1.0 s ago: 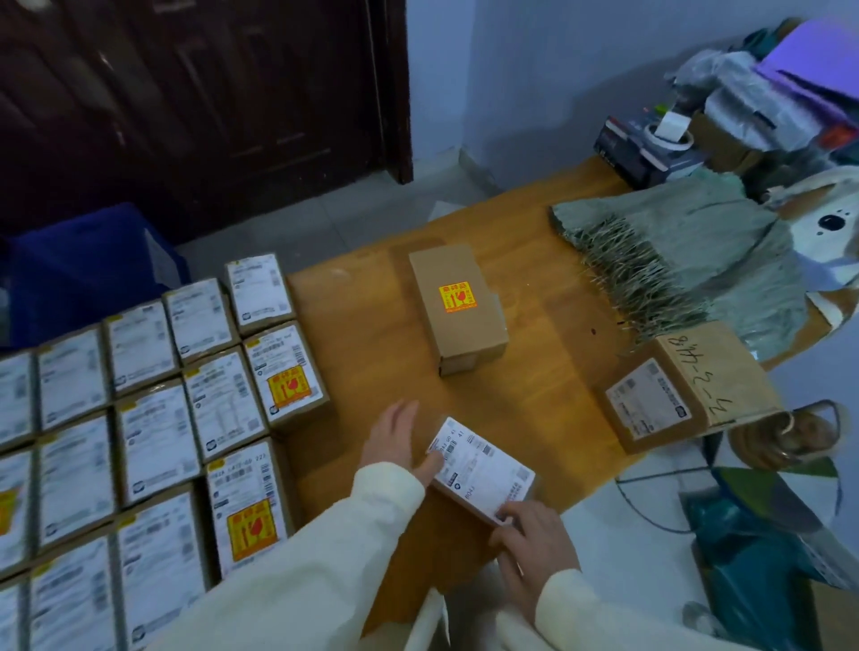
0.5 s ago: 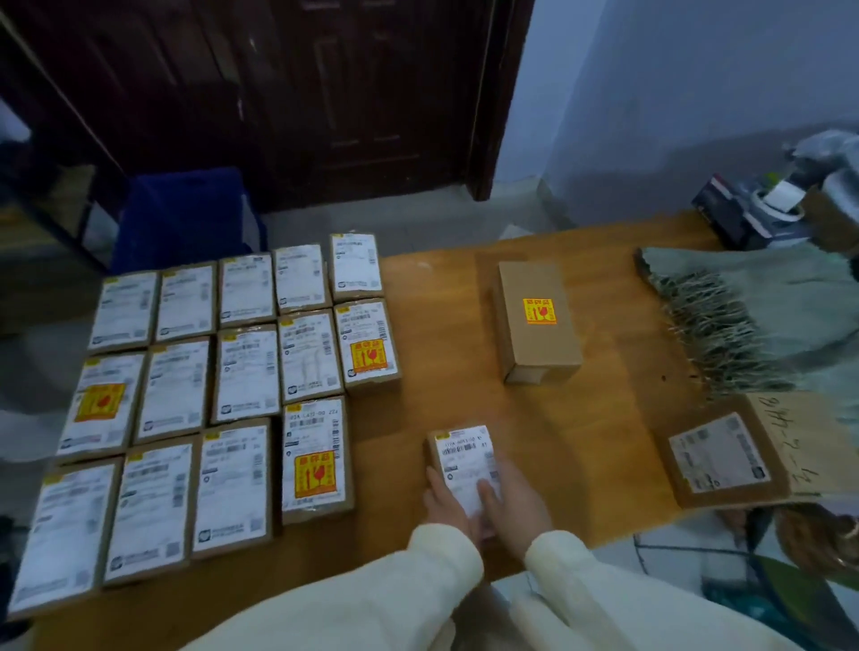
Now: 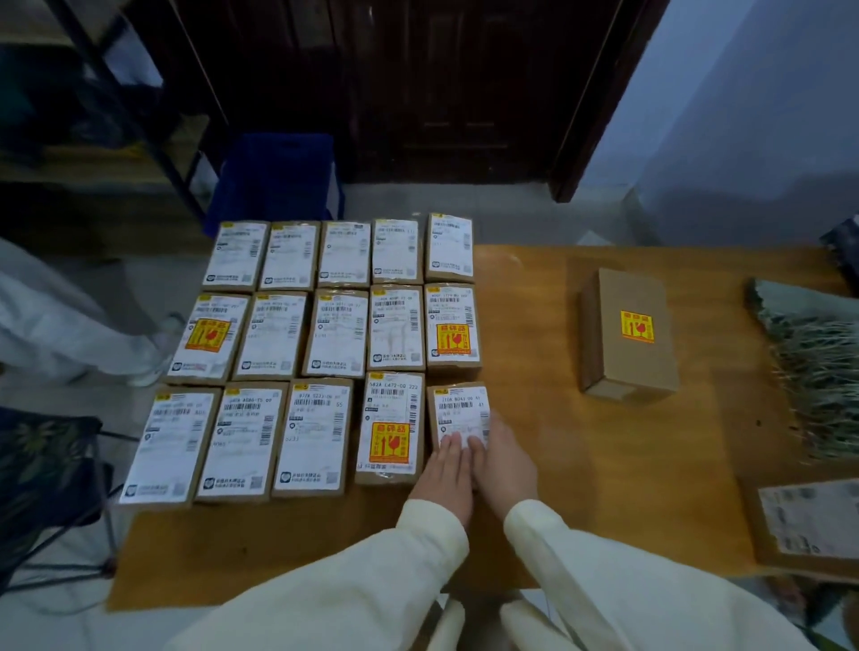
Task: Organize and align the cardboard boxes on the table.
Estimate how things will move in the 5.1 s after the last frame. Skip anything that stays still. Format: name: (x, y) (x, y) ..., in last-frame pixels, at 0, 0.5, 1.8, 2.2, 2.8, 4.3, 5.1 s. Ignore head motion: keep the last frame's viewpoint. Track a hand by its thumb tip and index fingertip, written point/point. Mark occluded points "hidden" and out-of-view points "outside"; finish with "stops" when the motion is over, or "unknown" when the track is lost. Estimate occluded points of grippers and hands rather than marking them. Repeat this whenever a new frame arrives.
long cardboard box with yellow fragile stickers: (629, 334) (629, 334) hidden hidden (552, 370) (514, 257) (507, 263)
cardboard box with handwritten numbers: (808, 517) (808, 517) (808, 517) (808, 517) (808, 517) (808, 517) (828, 513)
right hand: (472, 432)/(486, 407) (473, 419)/(485, 421) (688, 355)/(691, 340) unknown

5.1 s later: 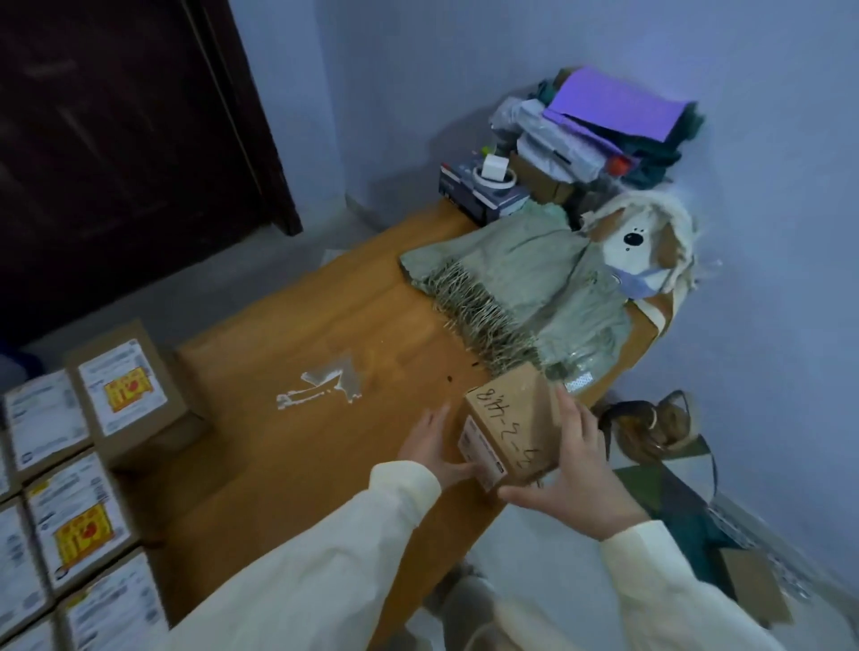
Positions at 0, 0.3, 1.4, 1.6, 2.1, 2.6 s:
cardboard box with handwritten numbers: (510, 427) (514, 414) (329, 523) (304, 539) (240, 473) (184, 513)
left hand: (488, 464)/(449, 395) (482, 422)/(447, 391) (246, 493)/(274, 478) (236, 483)/(271, 472) (250, 511)/(215, 501) (185, 546)/(114, 547)
right hand: (494, 491)/(556, 378) (535, 380)/(542, 350) (329, 436)/(293, 403) (285, 513)/(256, 475) (241, 460)/(248, 457) (207, 494)/(204, 488)

